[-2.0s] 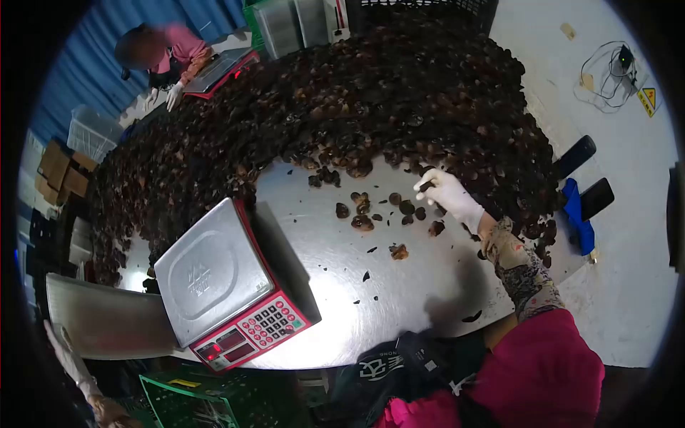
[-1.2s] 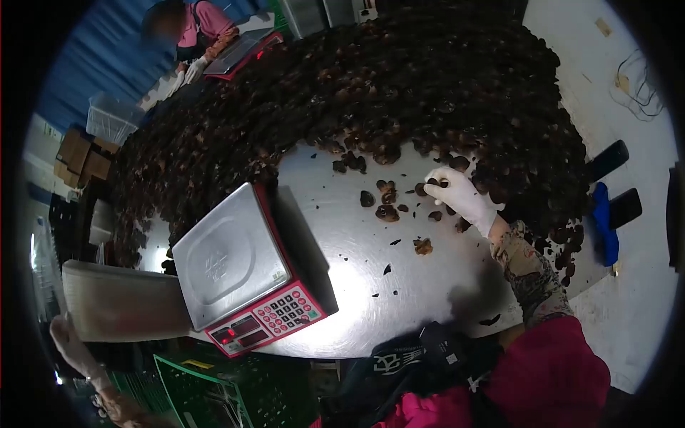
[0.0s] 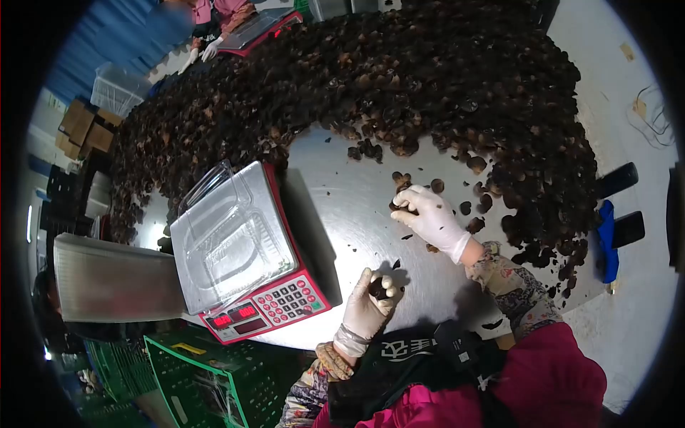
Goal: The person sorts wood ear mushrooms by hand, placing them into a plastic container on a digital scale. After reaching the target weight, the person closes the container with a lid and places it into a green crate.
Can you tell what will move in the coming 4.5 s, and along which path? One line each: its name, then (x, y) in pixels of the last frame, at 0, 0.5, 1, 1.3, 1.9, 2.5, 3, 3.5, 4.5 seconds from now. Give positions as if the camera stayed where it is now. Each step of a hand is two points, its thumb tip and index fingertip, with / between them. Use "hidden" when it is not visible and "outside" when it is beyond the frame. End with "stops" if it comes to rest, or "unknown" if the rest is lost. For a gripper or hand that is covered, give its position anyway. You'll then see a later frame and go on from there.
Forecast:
handful of dark and amber wood ear mushrooms: (378, 289) (372, 288) (418, 201) (419, 202) (430, 297) (400, 275) (417, 272) (394, 270) (401, 277)
light brown mushroom piece: (432, 247) (432, 247) (432, 247) (432, 247) (432, 247) (445, 234) (461, 263) stops
left hand: (363, 270)/(378, 277) (371, 269)/(379, 263) (426, 201)/(420, 186) (426, 201)/(423, 195) (431, 269)/(454, 275) (420, 272)/(417, 259) (432, 268)/(428, 262) (400, 252)/(405, 237) (404, 253)/(419, 250)
right hand: (398, 216)/(400, 206) (456, 232)/(458, 236) (483, 226)/(481, 210) (484, 230)/(483, 218) (467, 268)/(467, 261) (456, 235)/(456, 231) (437, 209)/(430, 199) (410, 171)/(409, 169) (480, 172)/(480, 160)

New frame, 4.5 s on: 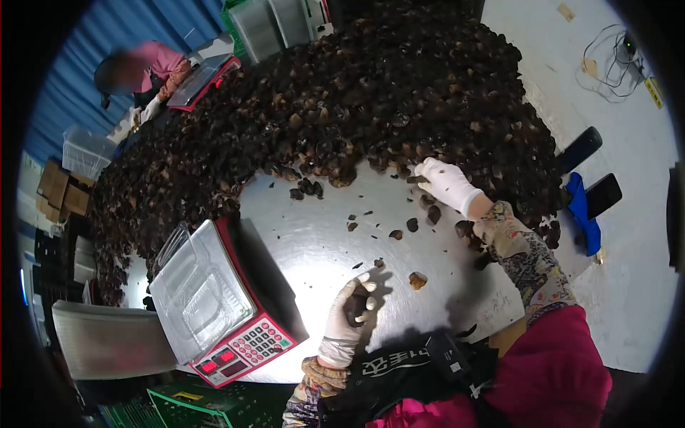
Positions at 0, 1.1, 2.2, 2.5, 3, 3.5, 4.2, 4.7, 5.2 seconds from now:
handful of dark and amber wood ear mushrooms: (356, 305) (368, 305) (339, 313) (180, 319) (205, 311) stops
small clump of dark wood ear mushrooms: hidden hidden hidden hidden (454, 212) (470, 239) (513, 286) (519, 293) (546, 317)
left hand: (350, 284)/(366, 277) (351, 288)/(375, 279) (325, 293)/(344, 289) (159, 305)/(168, 288) (338, 354)/(318, 327) (389, 312)/(361, 282) (377, 216)/(368, 192) (436, 263)/(442, 243) (370, 274)/(355, 252)
right hand: (421, 185)/(419, 172) (426, 228)/(427, 223) (425, 204)/(432, 204) (450, 194)/(453, 188) (464, 209)/(452, 197) (484, 233)/(462, 216) (529, 278)/(503, 268) (531, 285)/(509, 276) (547, 302)/(538, 294)

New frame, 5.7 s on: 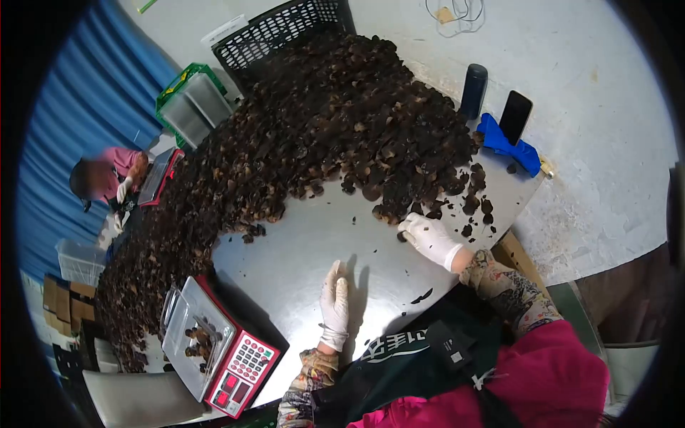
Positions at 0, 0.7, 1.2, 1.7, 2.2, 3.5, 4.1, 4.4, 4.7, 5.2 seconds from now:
handful of dark wood ear mushrooms: hidden (303, 321) hidden hidden hidden (289, 325) (325, 325) (300, 337) (300, 331) (300, 321)
left hand: (343, 280)/(346, 260) (291, 303)/(302, 295) (290, 327)/(289, 319) (297, 325)/(292, 318) (299, 324)/(294, 318) (265, 321)/(273, 316) (318, 320)/(311, 315) (293, 330)/(288, 333) (293, 328)/(287, 328) (294, 318)/(291, 308)
right hand: (404, 235)/(401, 232) (363, 160)/(370, 141) (327, 211)/(322, 189) (315, 284)/(301, 262) (382, 150)/(384, 142) (340, 238)/(340, 245) (298, 283)/(290, 279) (288, 263)/(286, 260) (285, 272)/(284, 271) (292, 315)/(287, 311)

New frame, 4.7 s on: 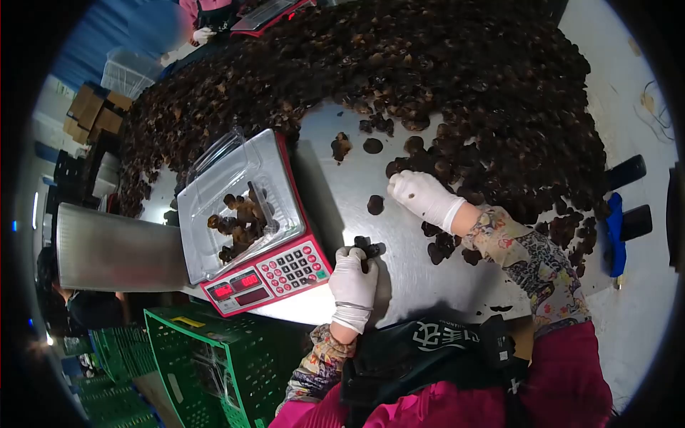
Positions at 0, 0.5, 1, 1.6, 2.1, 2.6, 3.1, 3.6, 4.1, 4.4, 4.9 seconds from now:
handful of dark wood ear mushrooms: (364, 262) (382, 259) (215, 226) (226, 226) (226, 226) (226, 226) (226, 226) (226, 226) hidden hidden hidden
handful of dark wood ear mushrooms: hidden hidden hidden hidden (370, 228) (371, 215) (376, 228) (379, 228) (402, 209) (395, 237) (412, 267)
left hand: (369, 261)/(362, 258) (389, 257)/(390, 243) (234, 225)/(217, 203) (366, 226)/(388, 214) (356, 206)/(380, 198) (351, 204)/(373, 193) (368, 210)/(385, 203) (391, 217)/(392, 207) (403, 210)/(400, 201) (392, 229)/(403, 216) (405, 245)/(416, 239)
right hand: (401, 194)/(399, 192) (395, 255)/(393, 249) (369, 211)/(360, 199) (408, 171)/(408, 162) (382, 191)/(375, 179) (366, 182)/(365, 176) (343, 139)/(346, 132) (388, 169)/(390, 161) (455, 188)/(448, 181) (488, 209)/(482, 196) (469, 270)/(469, 261)

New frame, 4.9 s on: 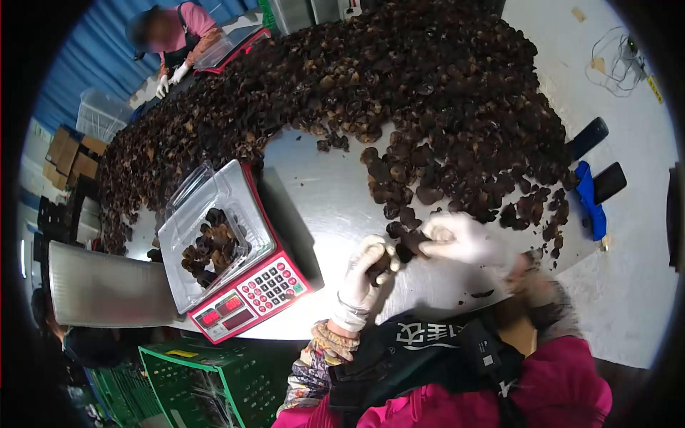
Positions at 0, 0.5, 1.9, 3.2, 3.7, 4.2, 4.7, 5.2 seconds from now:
handful of dark wood ear mushrooms: (379, 265) (368, 204) (341, 255) (402, 269) (384, 266) (380, 262) stops
left hand: (368, 246)/(378, 239) (377, 199)/(372, 197) (319, 241)/(342, 233) (407, 273)/(409, 265) (383, 272)/(387, 266) (376, 268)/(380, 264) stops
right hand: (434, 259)/(434, 250) (437, 228)/(437, 221) (411, 209)/(415, 206) (441, 249)/(441, 228) (434, 245)/(428, 221) (466, 250)/(461, 245) (430, 244)/(424, 230) (407, 217)/(403, 201)

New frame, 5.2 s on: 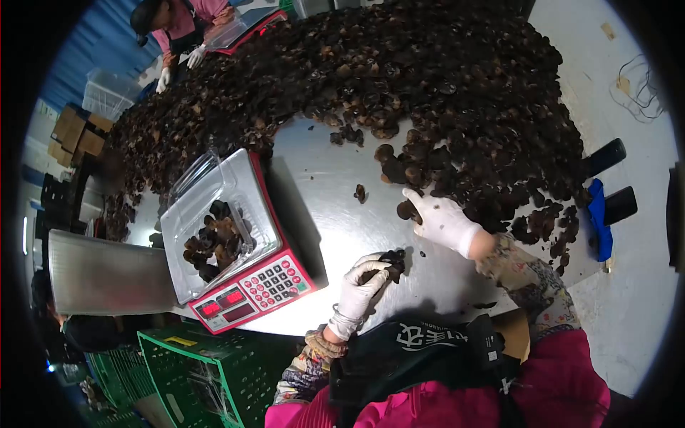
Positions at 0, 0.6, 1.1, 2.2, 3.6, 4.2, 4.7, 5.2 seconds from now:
handful of dark wood ear mushrooms: (385, 267) (214, 248) (199, 248) (212, 236) stops
a few dark wood ear mushrooms: hidden hidden hidden hidden (357, 234) (361, 244) (356, 195) (393, 185)
left hand: (385, 275)/(389, 267) (217, 255)/(208, 244) (174, 249)/(179, 239) (361, 251)/(344, 238) (400, 273)/(405, 260) (357, 239)/(354, 233) (362, 195)/(351, 192) (399, 191)/(395, 179)
right hand: (419, 222)/(416, 205) (363, 237)/(360, 226) (202, 264)/(189, 235) (458, 209)/(458, 205) (391, 277)/(381, 260) (377, 181)/(383, 171) (456, 175)/(451, 161) (471, 179)/(469, 162)

